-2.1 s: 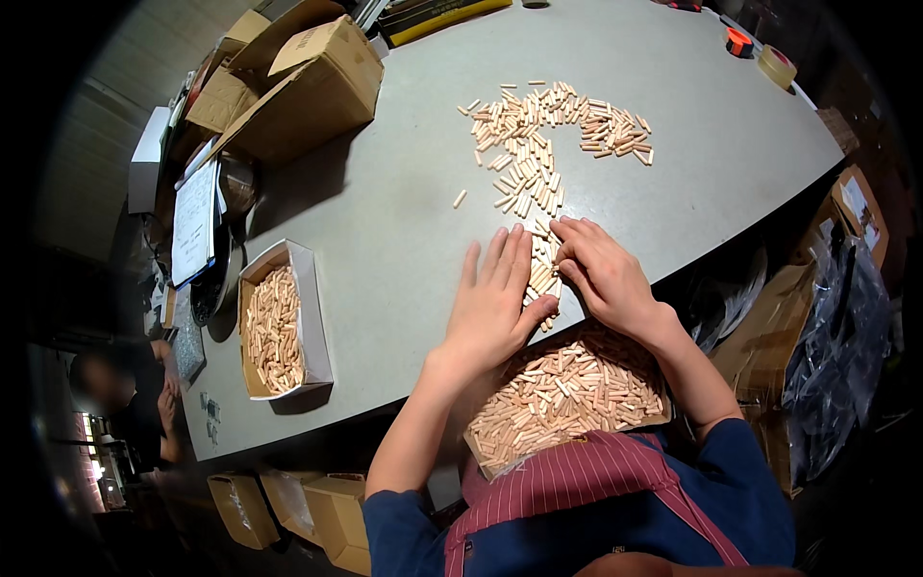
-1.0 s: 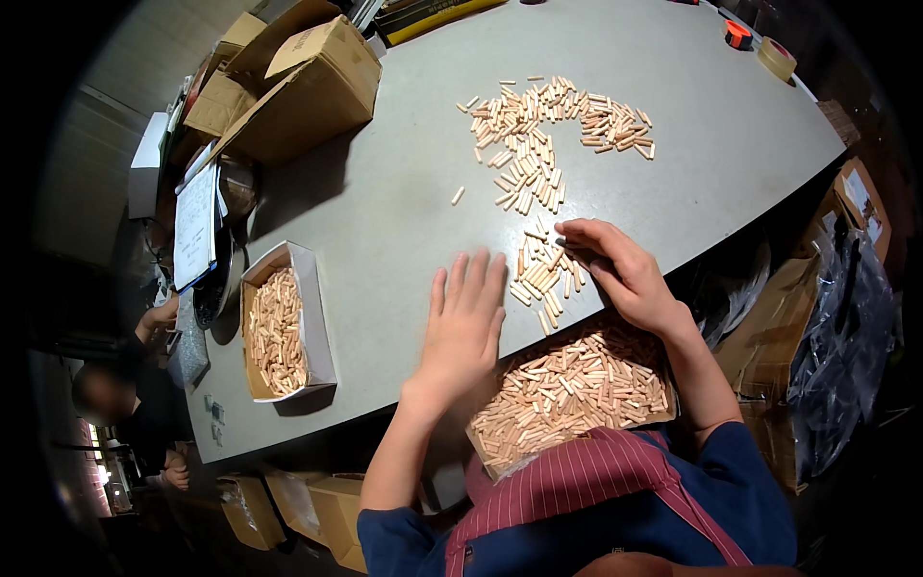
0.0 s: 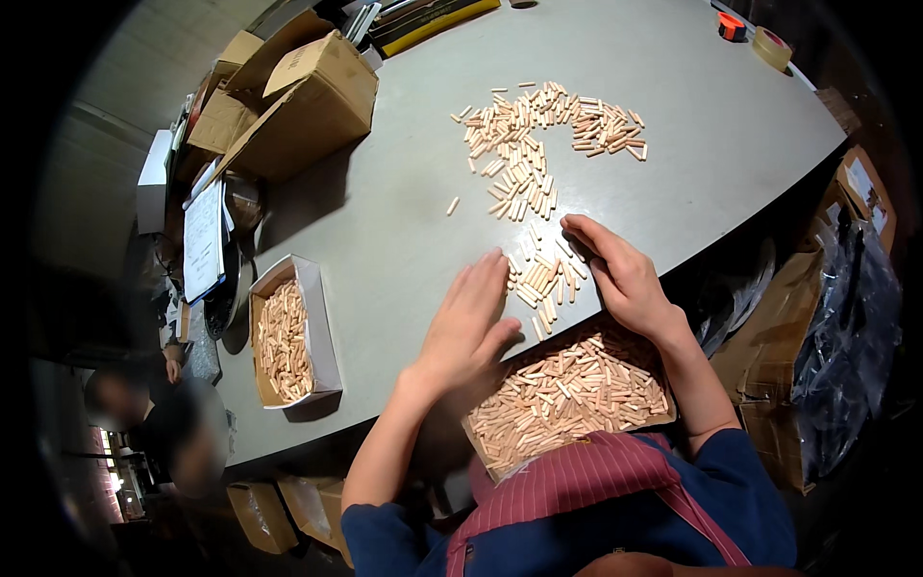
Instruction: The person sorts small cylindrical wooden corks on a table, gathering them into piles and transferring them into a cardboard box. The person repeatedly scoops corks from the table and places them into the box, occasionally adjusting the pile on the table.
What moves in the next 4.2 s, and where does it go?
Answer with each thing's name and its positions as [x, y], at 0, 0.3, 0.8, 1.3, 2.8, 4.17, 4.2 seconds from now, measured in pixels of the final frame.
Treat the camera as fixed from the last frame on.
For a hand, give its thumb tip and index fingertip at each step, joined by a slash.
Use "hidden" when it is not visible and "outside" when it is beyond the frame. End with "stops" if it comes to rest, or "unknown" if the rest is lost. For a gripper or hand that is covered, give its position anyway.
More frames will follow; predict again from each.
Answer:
bunch of small wooden corks: [544, 276] [539, 274] [570, 359] hidden hidden hidden hidden
bunch of small wooden corks: [521, 175] [521, 175] [521, 175] [521, 175] [491, 236] [519, 244] [519, 243]
left hand: [512, 316]/[501, 260] [495, 277]/[500, 227] [524, 383]/[545, 335] [502, 266]/[439, 206] [519, 300]/[496, 238] [474, 219]/[461, 185] [480, 222]/[467, 186]
right hand: [597, 260]/[574, 219] [575, 259]/[551, 218] [614, 339]/[569, 308] [622, 198]/[647, 142] [513, 276]/[503, 221] [587, 204]/[572, 164] [585, 207]/[569, 167]

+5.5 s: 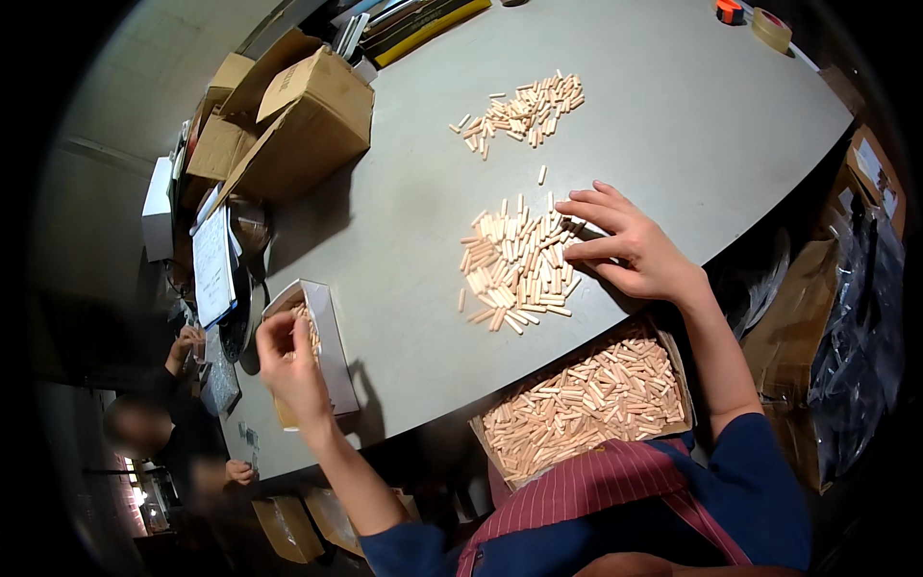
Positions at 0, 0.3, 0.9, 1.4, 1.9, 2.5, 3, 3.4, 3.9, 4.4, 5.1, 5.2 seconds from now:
bunch of small wooden corks: [519, 264] [519, 264] [519, 264] [519, 264] [519, 264] [519, 264] [519, 264] [519, 264] [519, 264] [526, 265] [540, 279] [537, 262]
left hand: [299, 320]/[293, 320] [291, 374]/[285, 370] [475, 305]/[477, 294] [567, 284]/[560, 266] [583, 275]/[574, 271] [583, 282]/[574, 276] [440, 327]/[433, 332] [438, 324]/[428, 328] [448, 254]/[414, 223] [476, 236]/[464, 201] [552, 387]/[533, 317] [553, 407]/[548, 339]
right hand: [588, 262]/[573, 255] [585, 257]/[577, 242] [582, 262]/[576, 238] [586, 258]/[584, 235] [595, 246]/[590, 226] [600, 251]/[590, 238] [613, 219]/[605, 209] [598, 245]/[575, 222] [609, 215]/[598, 178] [602, 239]/[575, 212] [632, 359]/[591, 350] [632, 350]/[599, 341]

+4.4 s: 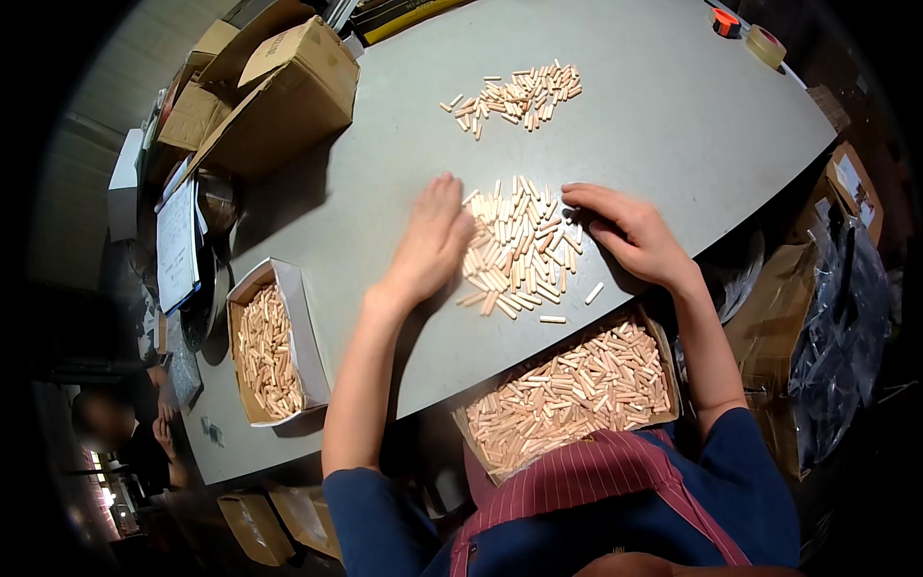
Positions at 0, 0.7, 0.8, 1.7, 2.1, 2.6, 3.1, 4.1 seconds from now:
bunch of small wooden corks: [519, 248] [535, 262] [532, 245] [550, 261] [578, 352] hidden hidden hidden
left hand: [465, 217]/[453, 181] [543, 375]/[525, 302] [545, 396]/[540, 325] [533, 245]/[519, 190] [523, 379]/[540, 319] [443, 393]/[464, 370] [477, 405]/[490, 388] [567, 395]/[566, 380]
right hand: [596, 226]/[572, 198] [625, 347]/[586, 336] [627, 337]/[596, 328] [548, 229]/[529, 187] [618, 306]/[576, 286] [632, 348]/[617, 332] [617, 420]/[592, 416] [660, 380]/[644, 377]

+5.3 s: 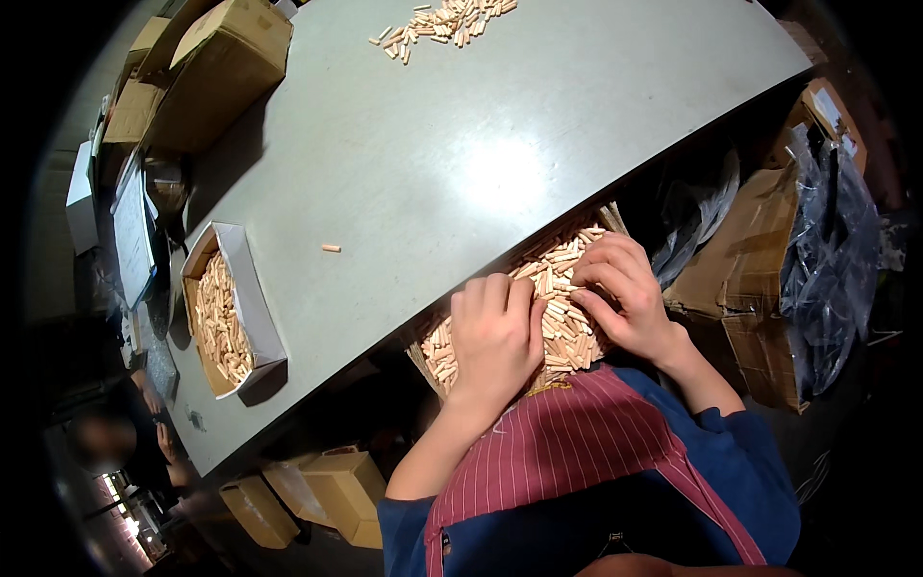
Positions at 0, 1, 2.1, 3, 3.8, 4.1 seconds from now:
left hand: [530, 303]/[531, 291] [462, 324]/[464, 311] [416, 317]/[419, 302] [531, 317]/[529, 291] [553, 318]/[550, 315] [543, 306]/[544, 305]
right hand: [580, 292]/[584, 279] [573, 294]/[571, 278] [676, 219]/[662, 202] [600, 289]/[591, 262] [572, 318]/[577, 307] [573, 320]/[569, 308]

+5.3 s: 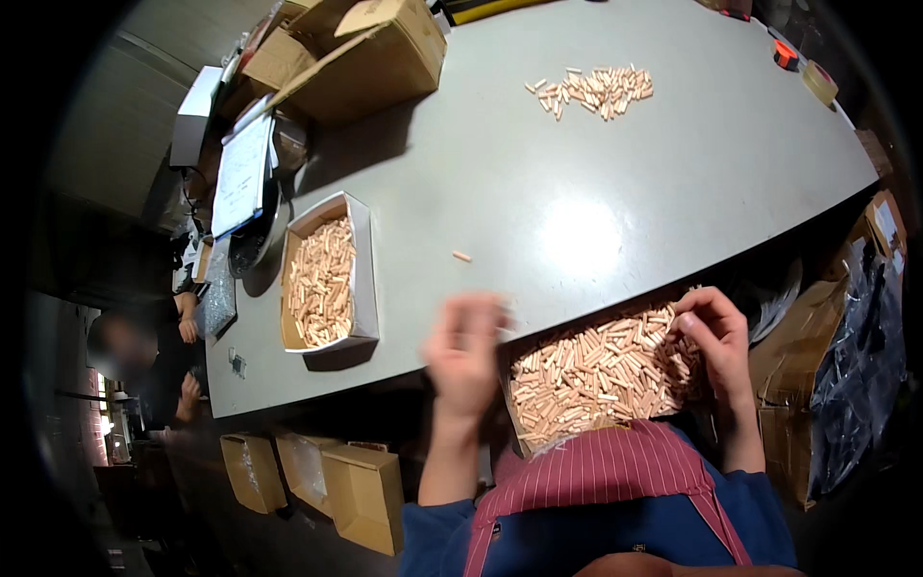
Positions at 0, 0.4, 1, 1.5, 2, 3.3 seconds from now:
bunch of small wooden corks: [597, 91] [597, 91] [585, 104] [571, 102] [580, 104] [579, 100]
left hand: [488, 307]/[497, 306] [442, 282]/[396, 249] [471, 262]/[423, 235] [508, 103]/[497, 89] [531, 121]/[515, 97] [318, 259]/[314, 255]
right hand: [682, 318]/[679, 308] [662, 174]/[679, 134] [591, 74]/[594, 59] [581, 75]/[585, 65] [586, 78]/[597, 75] [598, 72]/[595, 72]

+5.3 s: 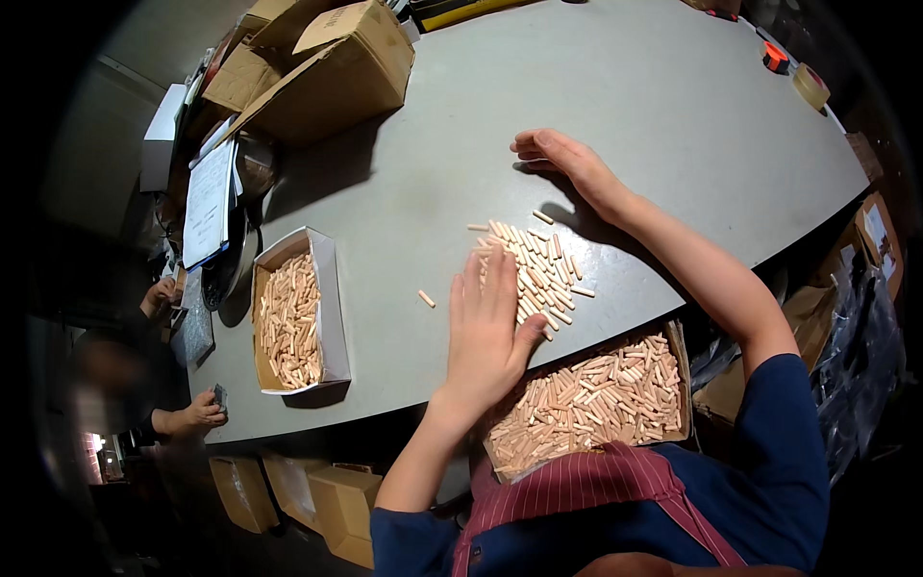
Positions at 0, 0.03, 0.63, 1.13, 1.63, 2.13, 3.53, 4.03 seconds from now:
left hand: [530, 315]/[498, 254] [540, 317]/[505, 255] [556, 330]/[525, 257] [557, 333]/[541, 271] [546, 336]/[526, 276] [497, 310]/[477, 258] [542, 353]/[502, 281] [429, 335]/[410, 283]
right hand: [536, 137]/[512, 148] [538, 134]/[514, 146] [510, 196]/[497, 193] [507, 192]/[497, 190] [509, 193]/[501, 183] [519, 173]/[508, 172] [527, 170]/[514, 164] [528, 167]/[517, 164]

